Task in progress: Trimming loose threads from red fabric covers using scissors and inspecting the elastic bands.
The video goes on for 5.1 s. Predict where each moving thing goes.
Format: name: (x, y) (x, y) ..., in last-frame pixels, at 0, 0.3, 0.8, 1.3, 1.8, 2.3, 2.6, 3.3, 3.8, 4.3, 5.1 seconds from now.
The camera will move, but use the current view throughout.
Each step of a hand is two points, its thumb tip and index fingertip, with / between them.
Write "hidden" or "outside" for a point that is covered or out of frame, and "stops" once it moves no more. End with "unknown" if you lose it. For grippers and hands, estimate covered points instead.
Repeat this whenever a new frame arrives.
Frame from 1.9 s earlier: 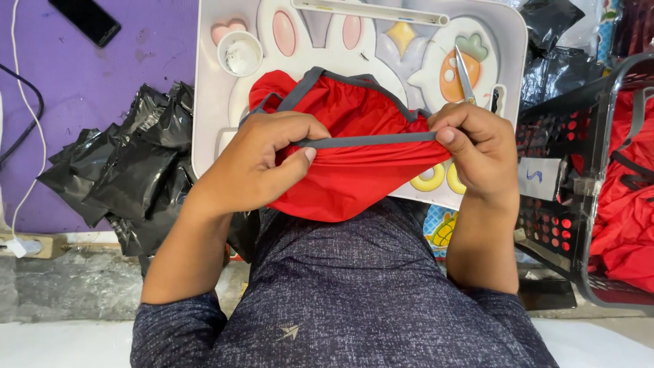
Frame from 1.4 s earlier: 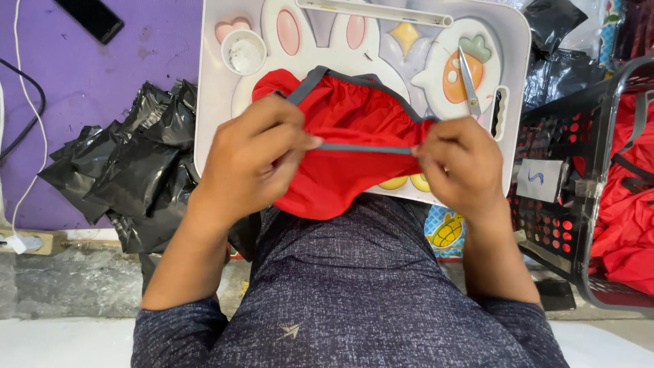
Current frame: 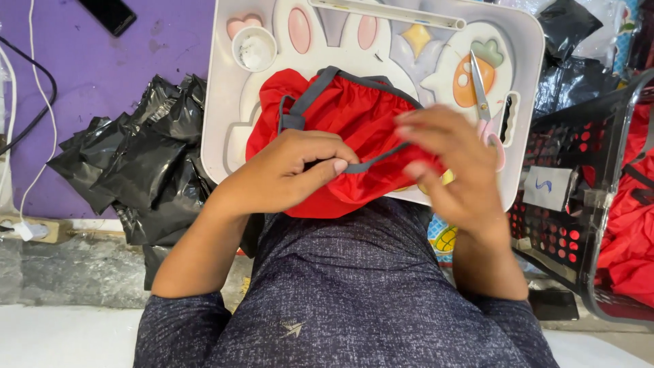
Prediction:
red fabric cover with gray elastic trim: (342, 133) (346, 144) (352, 150) (354, 149) (349, 140) (349, 145) (347, 144) (362, 147) (365, 150) (365, 145) (381, 137)
left hand: (339, 167)/(353, 171) (318, 162)/(336, 165) (300, 173)/(313, 165) (325, 148)/(328, 146) (285, 140)/(280, 161) (310, 152)/(302, 157) (322, 149)/(322, 166) (301, 142)/(296, 160) (287, 163)/(323, 165) (329, 170)/(361, 126) (355, 162)/(362, 150)
right hand: (404, 166)/(400, 135) (415, 163)/(415, 165) (466, 146)/(459, 149) (429, 145)/(436, 140) (467, 141)/(464, 151) (453, 135)/(443, 142) (430, 122)/(425, 123) (452, 139)/(452, 145) (462, 138)/(461, 142) (410, 148)/(415, 119) (381, 153)/(380, 149)

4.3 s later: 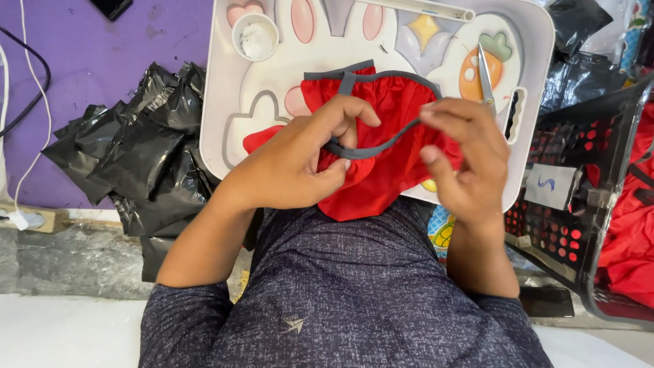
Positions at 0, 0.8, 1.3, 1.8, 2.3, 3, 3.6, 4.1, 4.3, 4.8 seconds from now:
red fabric cover with gray elastic trim: (373, 143) (389, 135) (390, 135) (400, 130) (390, 136) (368, 132) (377, 134) (376, 130) (376, 130) (382, 137)
pink-handled scissors: (488, 98) (488, 98) (488, 98) (488, 98) (488, 98) (506, 132) (404, 173) (398, 174) (399, 174) (409, 170)
left hand: (335, 168)/(370, 124) (361, 161)/(368, 148) (374, 160)/(381, 151) (375, 155)/(379, 151) (312, 123)/(319, 119) (332, 131)/(332, 124) (335, 137)/(336, 128) (339, 137)/(338, 128) (338, 139)/(337, 130) (343, 136)/(342, 125)
right hand: (418, 148)/(424, 118) (388, 151)/(386, 148) (385, 151)/(389, 151) (404, 141)/(403, 145) (499, 150)/(506, 144) (506, 166)/(509, 157) (413, 213)/(436, 182) (435, 200)/(440, 181) (441, 200)/(443, 182) (440, 190)/(446, 175)

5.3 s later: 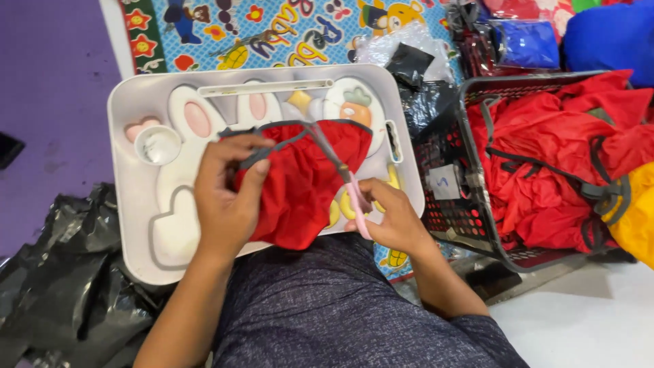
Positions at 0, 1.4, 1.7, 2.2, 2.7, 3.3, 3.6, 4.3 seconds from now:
red fabric cover with gray elastic trim: (296, 174) (261, 161) (262, 163) (259, 162) (257, 166) (259, 169) stops
pink-handled scissors: (344, 171) (306, 211) (325, 202) (295, 220) (305, 222) (329, 199) (306, 214) (303, 210)
left hand: (265, 158)/(253, 158) (266, 147)/(274, 153) (264, 148)/(270, 153) (258, 149)/(269, 152) (254, 147)/(265, 149) (254, 147)/(256, 151) (248, 147)/(248, 147) (244, 156)/(245, 148)
right hand: (344, 225)/(349, 197) (359, 216)/(362, 201) (354, 218)/(370, 198) (356, 217)/(362, 204) (375, 212)/(385, 195) (385, 216)/(389, 192) (369, 223)/(372, 199) (360, 217)/(373, 196)

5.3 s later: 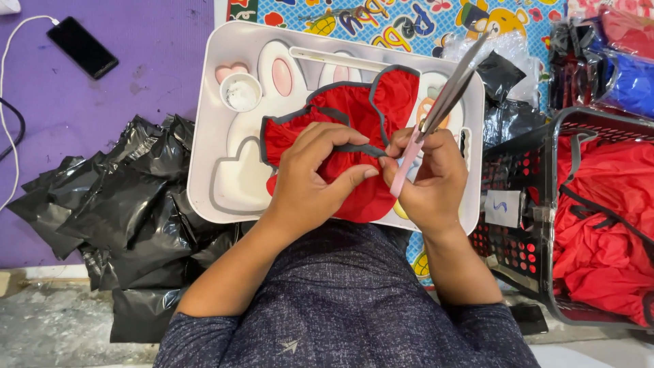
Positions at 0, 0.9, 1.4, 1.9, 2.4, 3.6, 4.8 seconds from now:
red fabric cover with gray elastic trim: (353, 138) (341, 147) (338, 148) (339, 148) (343, 149) (340, 153) (350, 134)
pink-handled scissors: (422, 130) (411, 166) (405, 174) (407, 174) (426, 165) (461, 160) (449, 156)
left hand: (374, 166)/(365, 143) (350, 158)/(348, 145) (348, 161)/(348, 152) (345, 163)/(348, 151) (342, 162)/(347, 150) (334, 144)/(332, 139) (358, 153)/(361, 164)
right hand: (378, 157)/(400, 148) (405, 218)/(420, 188) (421, 212)/(427, 192) (421, 210)/(429, 191) (428, 214)/(437, 187) (456, 194)/(477, 192) (380, 174)/(381, 158)

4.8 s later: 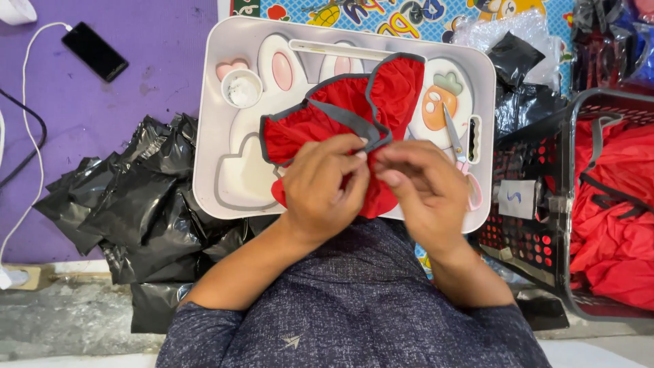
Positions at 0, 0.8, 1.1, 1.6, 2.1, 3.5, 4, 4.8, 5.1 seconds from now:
red fabric cover with gray elastic trim: (353, 128) (366, 135) (364, 134) (367, 134) (363, 140) (348, 155) (343, 159) stops
pink-handled scissors: (458, 151) (458, 151) (458, 151) (458, 151) (458, 151) (426, 190) (415, 190) (433, 185) (463, 162)
left hand: (360, 148)/(364, 159) (371, 155)/(369, 155) (372, 163)/(360, 161) (370, 163)/(370, 139) (352, 152)/(355, 136) (348, 153)/(349, 146) (351, 165)/(352, 158) (346, 166)/(350, 159) (343, 152)/(354, 142)
right hand: (385, 169)/(386, 152) (379, 164)/(400, 145) (377, 163)/(394, 146) (388, 147)/(384, 150) (470, 173)/(484, 167) (424, 233)/(439, 200) (438, 220)/(433, 201) (437, 219)/(446, 202) (461, 194)/(468, 184)

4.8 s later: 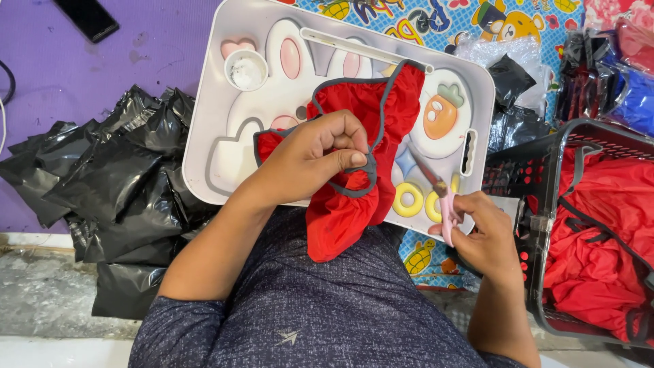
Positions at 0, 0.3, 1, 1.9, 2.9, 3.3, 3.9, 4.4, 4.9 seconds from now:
red fabric cover with gray elastic trim: (360, 153) (359, 155) (363, 157) (364, 151) (362, 135) (364, 135) (364, 143) (367, 150) (365, 155)
pink-handled scissors: (440, 187) (471, 168) (464, 163) (490, 134) (490, 134) (490, 134) (490, 134) (469, 164) (490, 189)
left hand: (361, 159)/(365, 153) (361, 144)/(374, 136) (374, 157)/(364, 121) (346, 155)/(350, 156) (379, 156)/(379, 153) (378, 153)/(379, 150) (359, 128)/(363, 127) (363, 128)/(368, 128) (369, 140)/(376, 138)
right hand: (434, 222)/(446, 206) (459, 199)/(467, 190) (456, 203)/(467, 199) (437, 136)/(429, 143) (382, 150)/(387, 151) (392, 152)/(399, 136) (456, 184)/(467, 188) (444, 203)/(458, 201) (417, 234)/(435, 196)

